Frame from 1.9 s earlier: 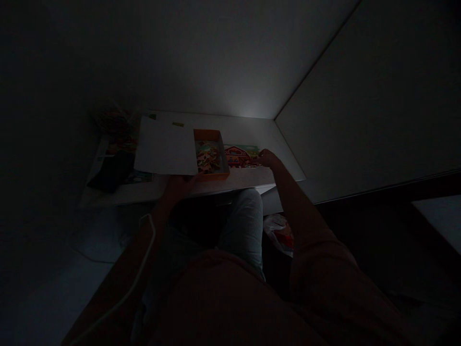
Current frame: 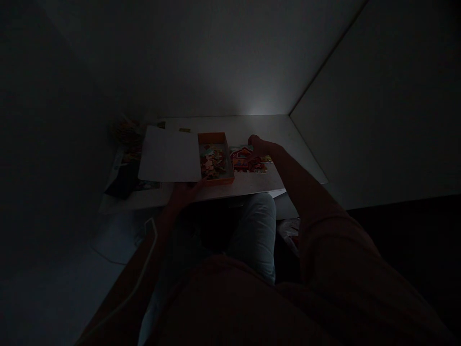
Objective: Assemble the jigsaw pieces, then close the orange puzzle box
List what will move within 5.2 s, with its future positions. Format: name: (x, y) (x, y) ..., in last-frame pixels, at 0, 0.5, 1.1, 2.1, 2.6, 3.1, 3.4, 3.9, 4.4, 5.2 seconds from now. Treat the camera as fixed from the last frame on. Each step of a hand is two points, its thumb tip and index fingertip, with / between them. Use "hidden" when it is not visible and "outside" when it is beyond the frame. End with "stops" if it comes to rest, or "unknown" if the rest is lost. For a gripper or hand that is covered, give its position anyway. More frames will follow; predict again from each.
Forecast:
red barn jigsaw section: (248, 159) (244, 151) (238, 139) hidden hidden hidden hidden hidden hidden hidden
bunch of blue and red jigsaw pieces: hidden hidden (256, 144) (254, 145) (255, 147) (249, 153) (252, 154) (248, 158) (247, 159) (238, 155)

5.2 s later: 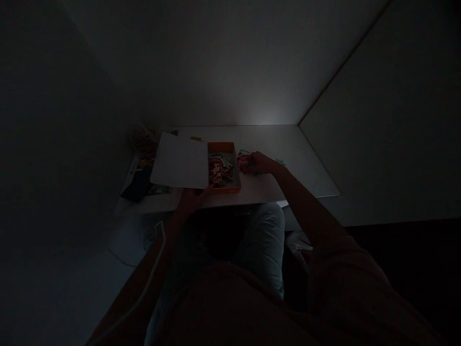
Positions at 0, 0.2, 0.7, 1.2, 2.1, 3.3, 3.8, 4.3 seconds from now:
bunch of blue and red jigsaw pieces: (246, 163) (246, 162) (244, 163) (245, 155) (228, 170) hidden hidden hidden
right hand: (244, 172)/(248, 165) (244, 172)/(247, 163) (241, 173)/(242, 162) (241, 158)/(244, 152) (234, 146)/(237, 146) (268, 150)/(270, 146) (273, 171)/(285, 171) (270, 172)/(281, 166)

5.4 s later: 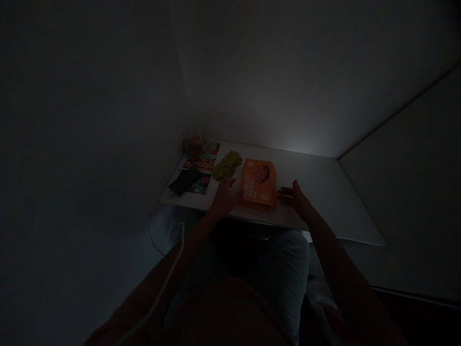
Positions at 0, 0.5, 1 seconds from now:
orange puzzle box: (259, 183) (261, 181) (286, 176)
left hand: (243, 190)/(240, 180) (258, 200)/(247, 181) (240, 172)/(226, 157)
right hand: (290, 179)/(281, 190) (267, 187)/(264, 190) (294, 183)/(289, 181)

